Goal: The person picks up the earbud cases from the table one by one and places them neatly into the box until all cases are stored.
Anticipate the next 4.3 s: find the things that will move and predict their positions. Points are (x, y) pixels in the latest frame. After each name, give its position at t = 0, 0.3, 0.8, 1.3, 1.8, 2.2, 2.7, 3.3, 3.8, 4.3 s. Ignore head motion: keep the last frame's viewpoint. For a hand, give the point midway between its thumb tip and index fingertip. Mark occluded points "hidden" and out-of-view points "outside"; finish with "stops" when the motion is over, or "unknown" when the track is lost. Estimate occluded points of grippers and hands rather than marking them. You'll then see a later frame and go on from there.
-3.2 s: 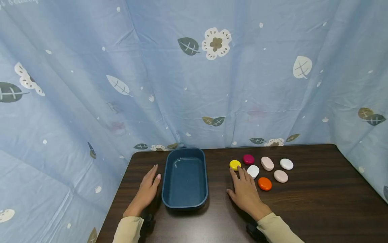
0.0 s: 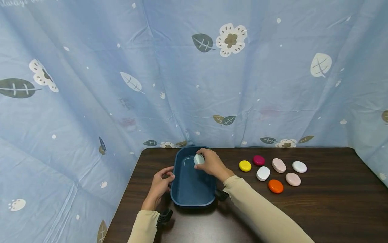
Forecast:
pale blue earbud case: (199, 161) (196, 161) (194, 162) (190, 166) stops
right hand: (194, 161) (191, 162) (189, 162) (191, 161) (213, 156) (232, 159) (247, 164) (246, 165) (242, 169) (239, 172)

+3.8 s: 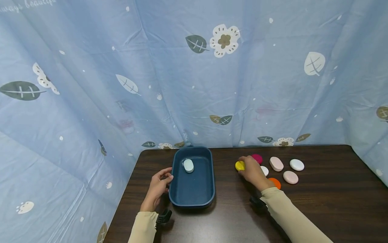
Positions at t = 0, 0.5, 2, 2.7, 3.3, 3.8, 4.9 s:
yellow earbud case: (241, 166) (238, 168) (229, 163) (214, 158) (203, 157) (200, 157) (198, 159)
right hand: (239, 168) (236, 171) (227, 165) (211, 161) (200, 159) (196, 158) (196, 158)

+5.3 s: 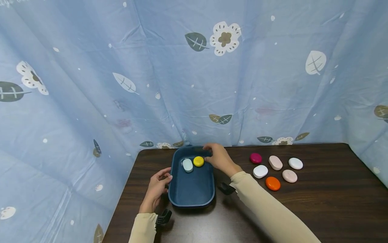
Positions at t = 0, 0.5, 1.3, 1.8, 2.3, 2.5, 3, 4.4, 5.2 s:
white oblong earbud case: (260, 171) (260, 171) (260, 171) (260, 171) (260, 172) (260, 172) (254, 171) (215, 168) (193, 172)
right hand: (203, 155) (227, 158) (258, 169) (261, 172) (258, 172) (258, 172) (252, 173) (212, 169) (188, 175)

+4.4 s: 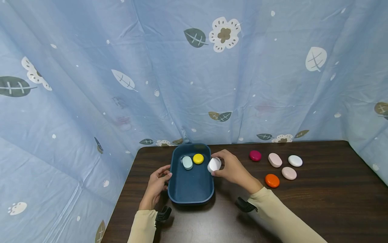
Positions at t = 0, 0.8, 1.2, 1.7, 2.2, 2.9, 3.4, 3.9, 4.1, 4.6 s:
white oblong earbud case: (215, 165) (192, 170) (188, 173) (186, 174) stops
right hand: (211, 166) (187, 173) (184, 175) (182, 176) (191, 170) (229, 163) (250, 169) (267, 174) (271, 176) (272, 180)

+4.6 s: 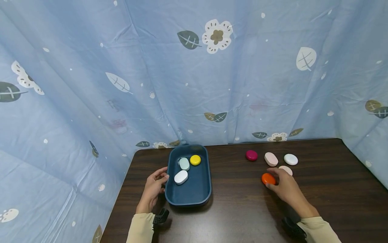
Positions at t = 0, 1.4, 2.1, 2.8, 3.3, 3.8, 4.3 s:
orange earbud case: (269, 180) (246, 173) (218, 165) (200, 165) (196, 167) (193, 170) (195, 173)
right hand: (268, 179) (242, 175) (215, 167) (196, 167) (192, 170) (190, 173) (192, 169)

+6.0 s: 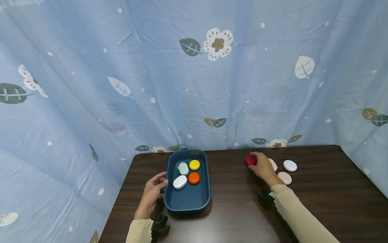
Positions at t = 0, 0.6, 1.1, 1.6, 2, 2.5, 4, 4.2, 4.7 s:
magenta earbud case: (250, 161) (248, 162) (233, 162) (215, 168) (203, 174) (190, 182) (176, 201) stops
right hand: (250, 162) (247, 163) (231, 164) (212, 170) (199, 177) (185, 186) (184, 191) (195, 185) (233, 174)

